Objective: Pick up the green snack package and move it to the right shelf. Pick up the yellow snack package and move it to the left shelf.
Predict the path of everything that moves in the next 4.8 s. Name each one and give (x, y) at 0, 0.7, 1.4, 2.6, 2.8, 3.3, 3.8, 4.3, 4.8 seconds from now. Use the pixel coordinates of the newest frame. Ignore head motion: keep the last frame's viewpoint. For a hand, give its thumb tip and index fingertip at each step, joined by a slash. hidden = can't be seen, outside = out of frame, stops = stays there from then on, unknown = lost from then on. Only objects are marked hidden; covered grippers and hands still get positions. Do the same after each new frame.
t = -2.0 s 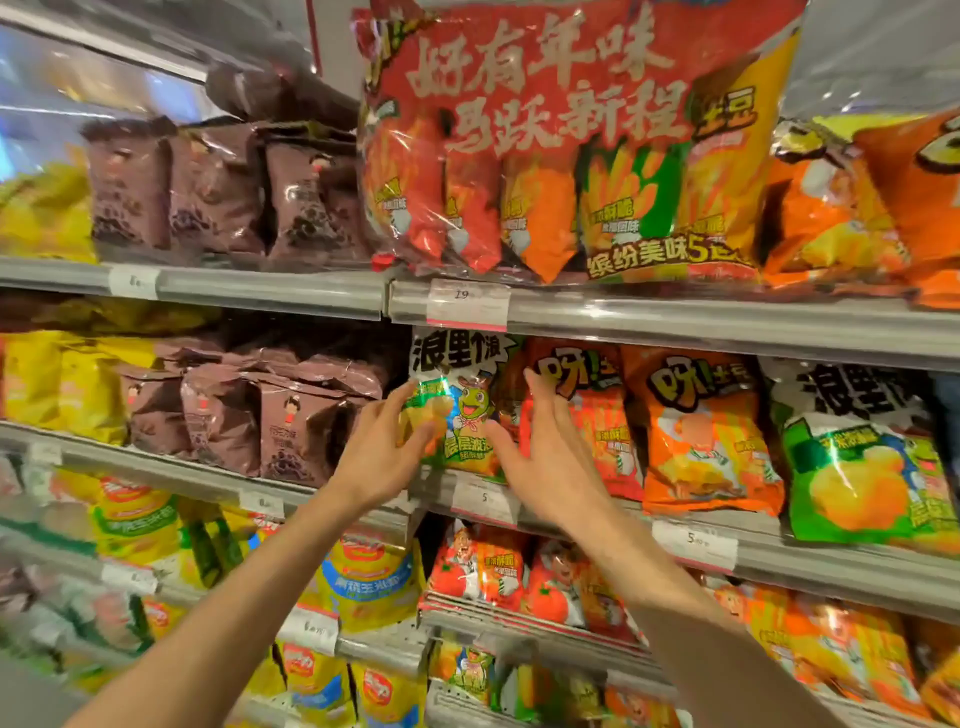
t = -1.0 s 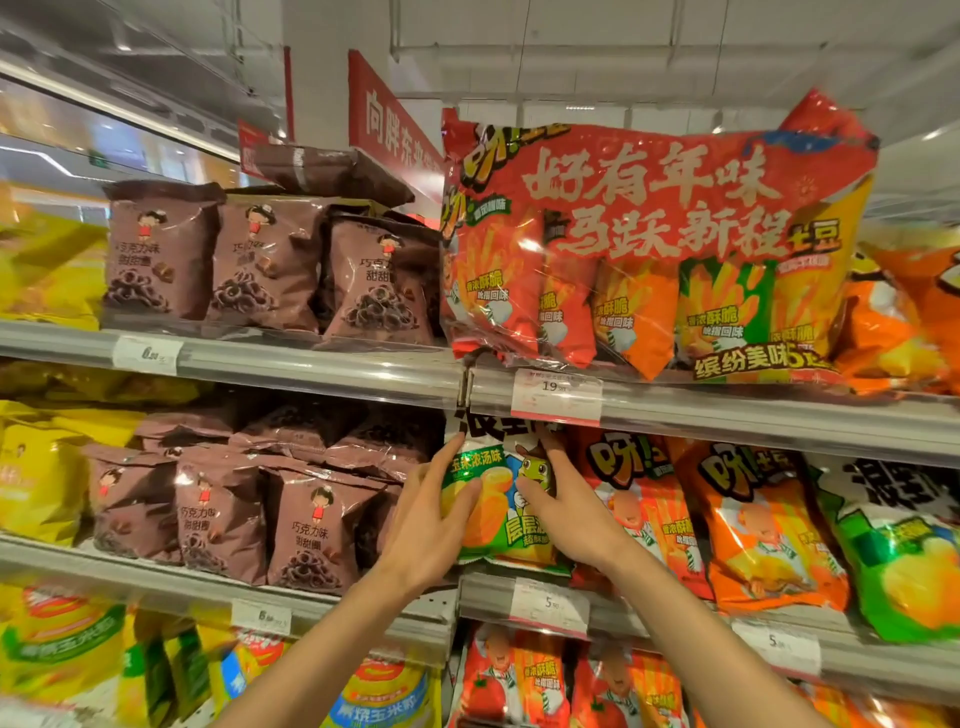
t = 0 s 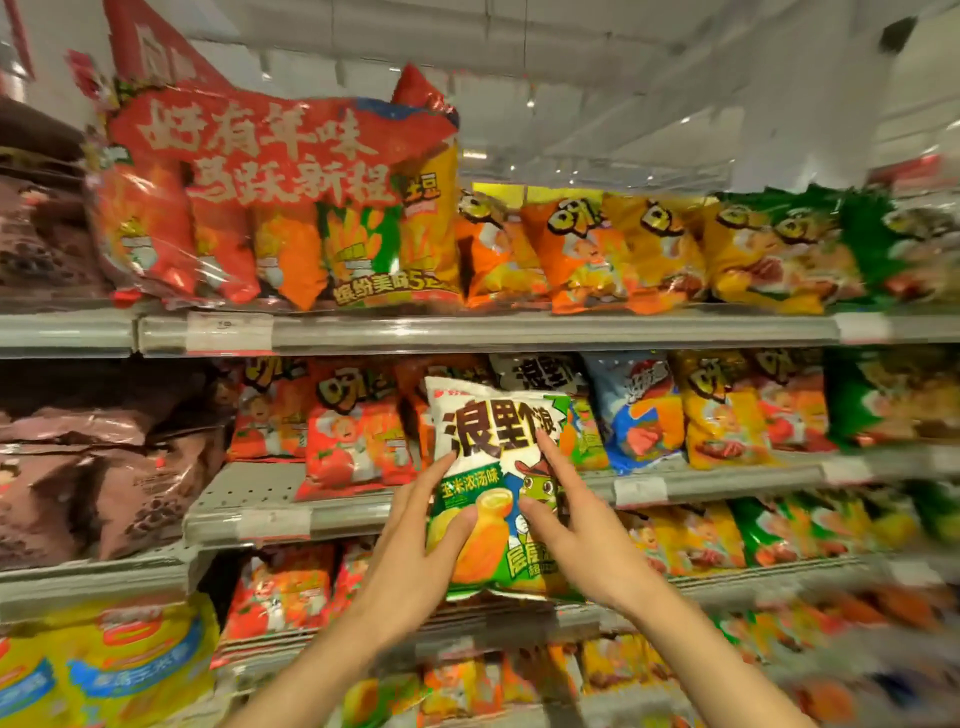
green and white corn chip bag: (497, 489) (895, 498) outside outside outside outside (957, 394) outside outside
yellow potato stick bag: hidden (926, 385) (926, 385) (944, 400) outside outside outside outside outside
left hand: (477, 507)/(460, 450) (880, 503)/(841, 441) outside/(952, 384) outside outside outside (958, 392)/(936, 352) outside/(947, 366) outside
right hand: (520, 497)/(536, 423) (930, 503)/(939, 443) outside (948, 389)/(939, 384) outside/(959, 362) outside outside outside outside

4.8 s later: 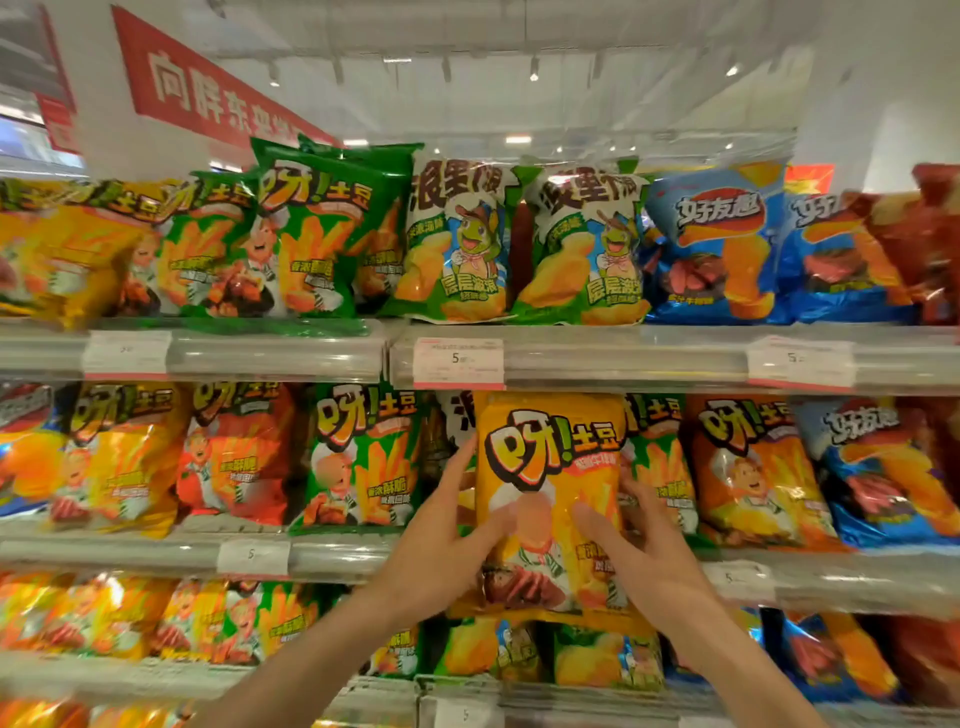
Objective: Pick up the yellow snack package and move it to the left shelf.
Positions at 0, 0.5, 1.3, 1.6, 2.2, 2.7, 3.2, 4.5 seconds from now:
yellow potato stick bag: (552, 503) (261, 550) outside outside outside outside outside outside
left hand: (521, 504)/(488, 422) (211, 548)/(177, 464) outside outside outside outside outside outside
right hand: (575, 504)/(611, 463) (304, 538)/(362, 496) outside outside outside outside outside outside

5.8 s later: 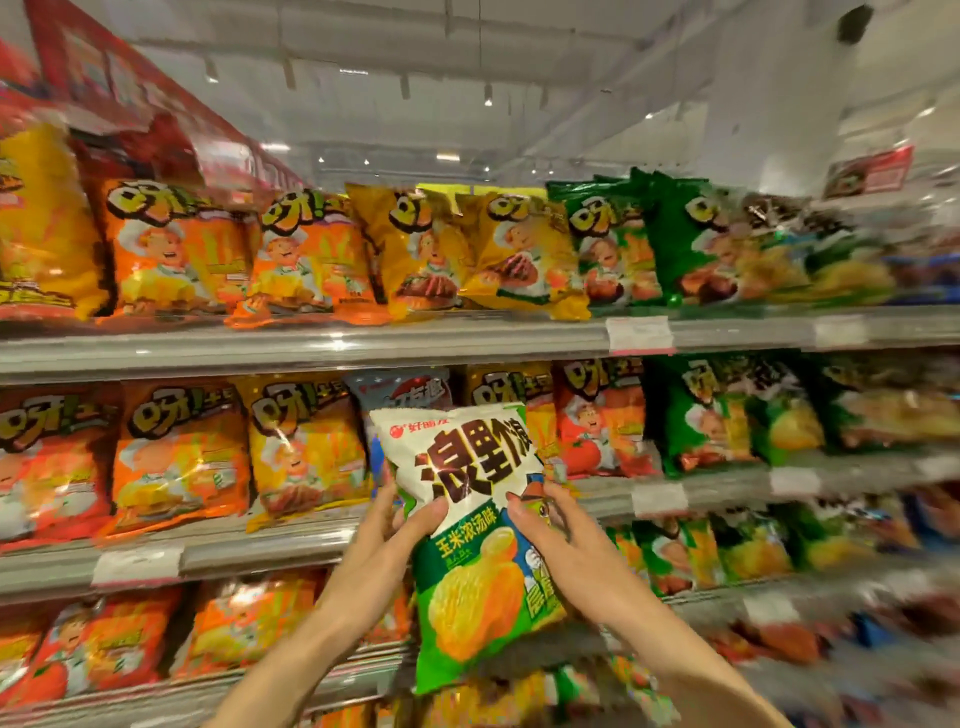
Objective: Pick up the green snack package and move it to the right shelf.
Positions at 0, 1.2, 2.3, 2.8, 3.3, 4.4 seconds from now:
green and white corn chip bag: (473, 533) outside outside outside (863, 400) outside
green potato stick bag: (847, 399) (847, 399) (883, 403) (871, 403) (859, 415) (875, 443)
left hand: (452, 508)/(437, 486) outside/(959, 399) (923, 385)/(862, 363) (914, 383)/(853, 358) (911, 398)/(834, 371) (938, 435)/(869, 407)
right hand: (516, 504)/(519, 488) outside outside outside (875, 385)/(868, 383) (932, 435)/(885, 412)

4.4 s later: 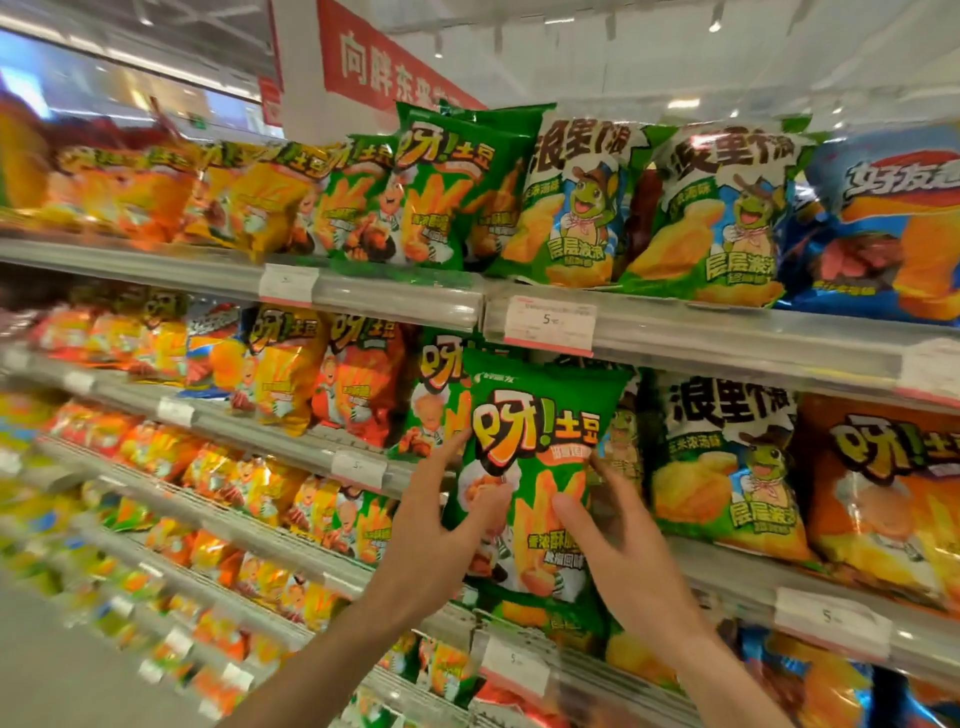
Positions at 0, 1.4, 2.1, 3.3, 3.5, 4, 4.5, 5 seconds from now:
green potato stick bag: (537, 488) (6, 362) (71, 341) (36, 336) (36, 336) (126, 338) (203, 346) (197, 326)
blue chip bag: (214, 348) (214, 348) (214, 348) (183, 335) (169, 335) (206, 362) (206, 380) (144, 360)
left hand: (508, 487)/(471, 423) outside (44, 340)/(66, 318) (15, 339)/(23, 315) (16, 340)/(20, 315) (113, 331)/(117, 310) (184, 340)/(186, 322) (125, 349)/(140, 344)
right hand: (557, 496)/(580, 454) (6, 355)/(87, 341) (65, 343)/(139, 334) (153, 324)/(206, 311) (136, 319)/(196, 306) (168, 355)/(218, 330) (162, 369)/(227, 345) (113, 332)/(166, 322)

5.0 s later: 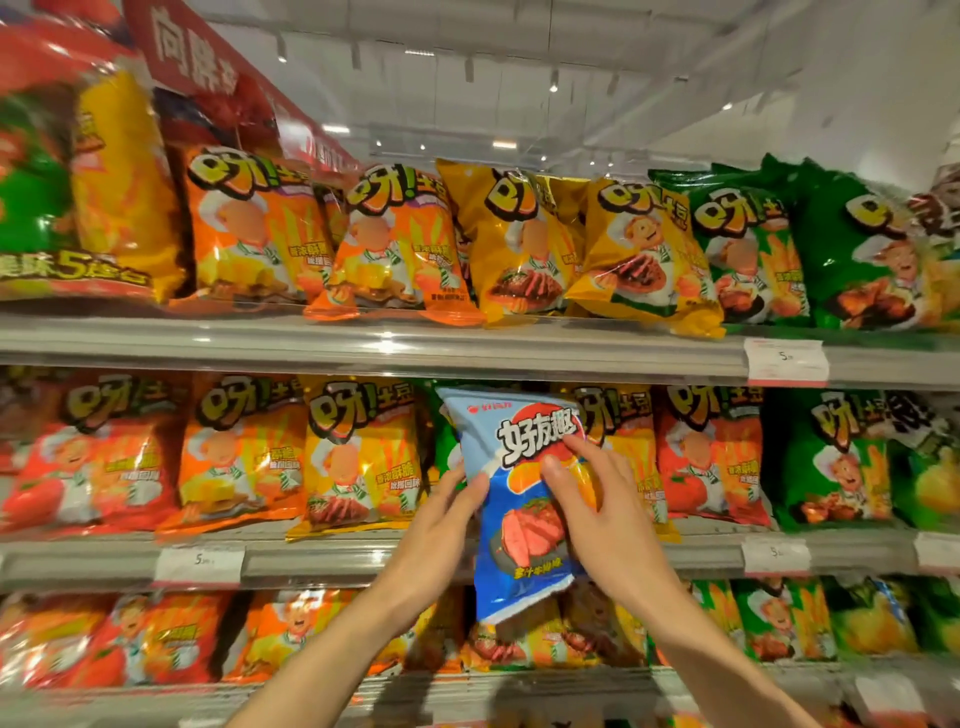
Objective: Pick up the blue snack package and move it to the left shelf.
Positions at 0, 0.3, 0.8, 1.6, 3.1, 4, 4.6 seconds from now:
blue chip bag: (521, 495) (492, 512) (719, 569) outside outside outside outside
left hand: (489, 486)/(502, 472) (467, 511)/(464, 479) (701, 566)/(665, 515) outside outside outside outside
right hand: (549, 464)/(560, 431) (529, 484)/(528, 451) (770, 543)/(768, 502) outside outside outside outside

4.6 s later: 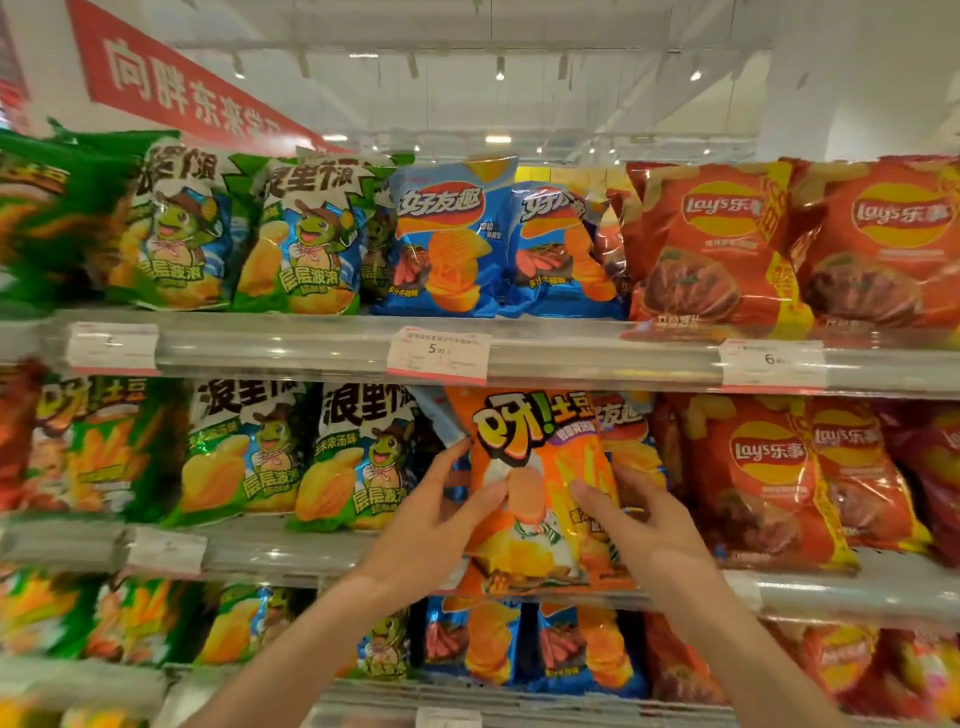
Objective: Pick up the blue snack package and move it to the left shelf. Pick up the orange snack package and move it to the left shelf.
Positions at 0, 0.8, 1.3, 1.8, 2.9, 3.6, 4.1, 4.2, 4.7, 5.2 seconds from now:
orange potato stick bag: (537, 492) outside outside outside outside outside outside outside outside outside
left hand: (499, 484)/(481, 432) outside outside outside outside outside outside outside outside outside
right hand: (581, 479)/(602, 458) outside outside outside outside outside outside outside outside outside

